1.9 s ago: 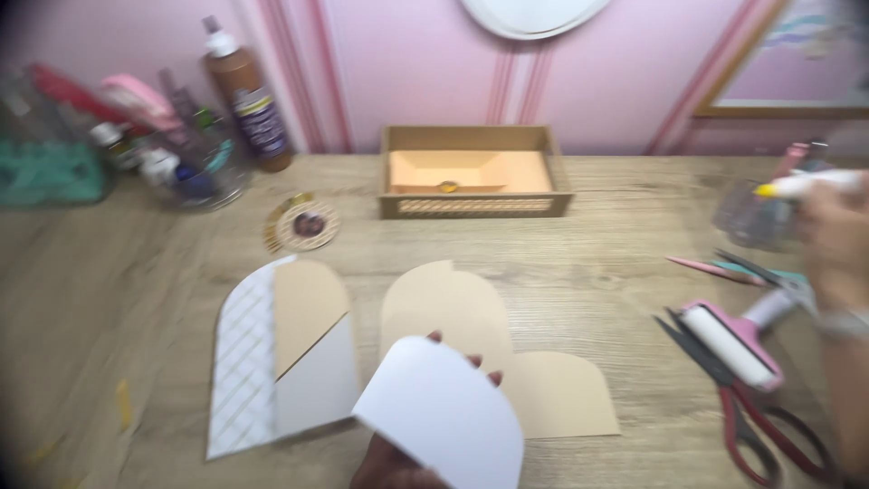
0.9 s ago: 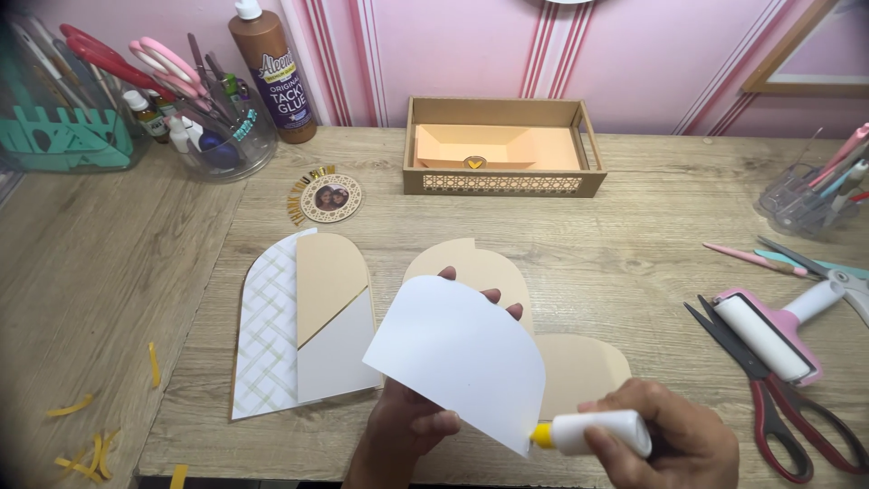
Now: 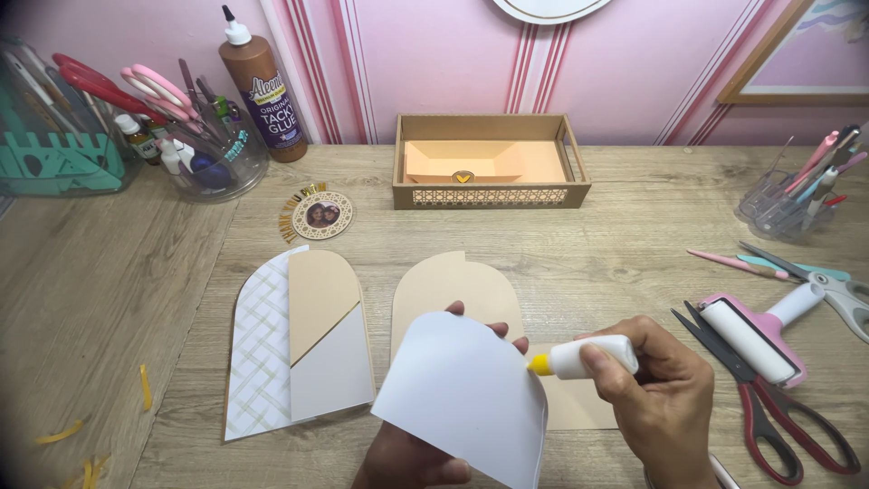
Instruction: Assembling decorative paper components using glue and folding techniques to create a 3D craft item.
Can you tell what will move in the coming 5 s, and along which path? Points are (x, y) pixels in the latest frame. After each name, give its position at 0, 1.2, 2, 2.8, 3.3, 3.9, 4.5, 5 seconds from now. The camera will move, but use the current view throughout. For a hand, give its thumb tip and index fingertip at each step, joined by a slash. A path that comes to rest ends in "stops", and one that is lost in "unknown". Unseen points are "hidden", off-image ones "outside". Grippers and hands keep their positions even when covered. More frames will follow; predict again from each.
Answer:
small white glue bottle with yellow tip: (587, 357) (526, 333) (533, 406) (591, 400) (566, 365) (824, 178) (800, 206) (779, 197)
arched lilac TE AMO card with white back: (467, 397) (502, 412) (479, 379) (466, 373) (496, 395) (432, 372) (543, 373) (557, 379)
left hand: (445, 449)/(453, 314) (509, 481)/(503, 328) (495, 459)/(477, 307) (469, 448)/(453, 291) (497, 465)/(492, 314) (493, 380)/(506, 353) (530, 434)/(541, 317) (560, 428)/(564, 343)
right hand: (588, 350)/(590, 358) (523, 325)/(528, 334) (522, 408)/(527, 399) (590, 395)/(589, 400) (563, 377)/(562, 377) (801, 178)/(827, 182) (783, 198)/(829, 205) (663, 408)/(642, 372)

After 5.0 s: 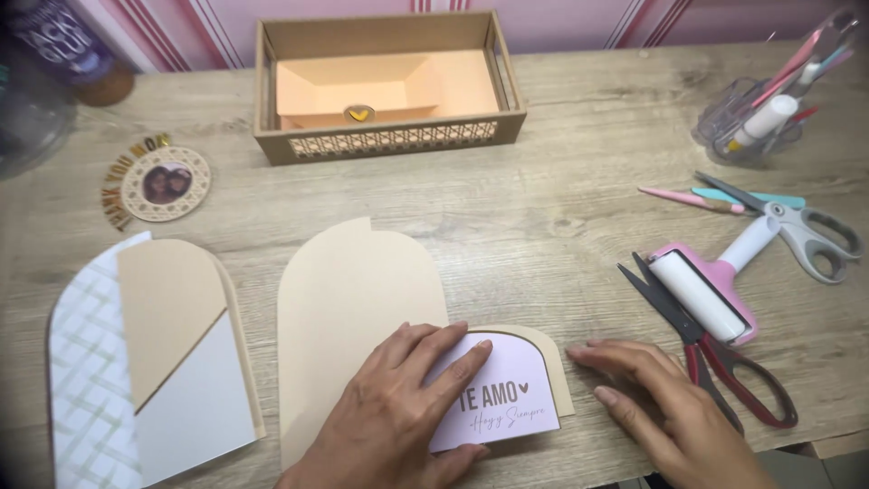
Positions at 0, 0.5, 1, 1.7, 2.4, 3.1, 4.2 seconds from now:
arched lilac TE AMO card with white back: (478, 391) (493, 380) stops
left hand: (483, 450)/(485, 345) (503, 438)/(499, 342) (509, 438)/(504, 343) (511, 438)/(503, 346) (514, 436)/(505, 345) (506, 438)/(503, 347) (505, 436)/(504, 346)
right hand: (603, 400)/(581, 356) (574, 442)/(593, 402) (564, 460)/(579, 417) (557, 468)/(569, 411) (556, 467)/(568, 408) (559, 467)/(568, 400) (577, 478)/(573, 399)

